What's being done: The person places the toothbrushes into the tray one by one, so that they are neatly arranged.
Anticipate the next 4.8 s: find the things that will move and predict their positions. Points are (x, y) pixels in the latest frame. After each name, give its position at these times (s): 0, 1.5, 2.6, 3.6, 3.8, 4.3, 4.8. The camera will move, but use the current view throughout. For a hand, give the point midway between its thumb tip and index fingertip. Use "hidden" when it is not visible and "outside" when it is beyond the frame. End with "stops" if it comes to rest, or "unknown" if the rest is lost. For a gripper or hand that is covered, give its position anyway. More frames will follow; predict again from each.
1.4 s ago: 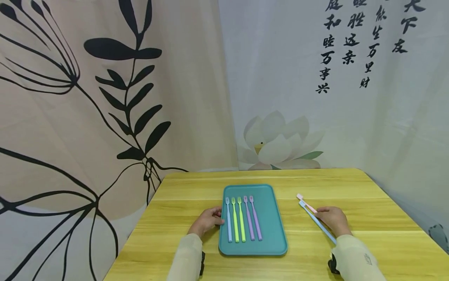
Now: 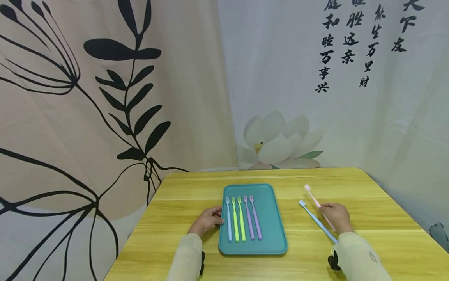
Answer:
pink toothbrush: (320, 208) (294, 200) (271, 208) (263, 215) stops
right hand: (316, 207) (288, 199) (267, 207) (258, 215) (258, 216) (258, 216) (260, 211)

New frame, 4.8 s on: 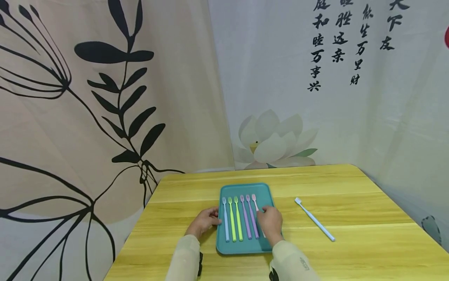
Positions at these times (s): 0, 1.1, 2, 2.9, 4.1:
right hand: (257, 210) (271, 196) (289, 195) (308, 204) (307, 215)

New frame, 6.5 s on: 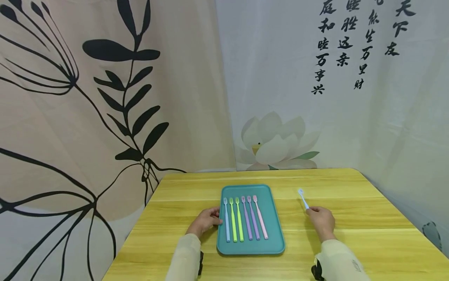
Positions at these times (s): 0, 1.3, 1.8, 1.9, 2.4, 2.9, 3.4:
light blue toothbrush: (309, 211) (288, 209) (277, 209) (276, 208) (269, 211) (268, 214) hidden
right hand: (304, 209) (283, 207) (273, 207) (272, 208) (265, 209) (263, 211) unknown

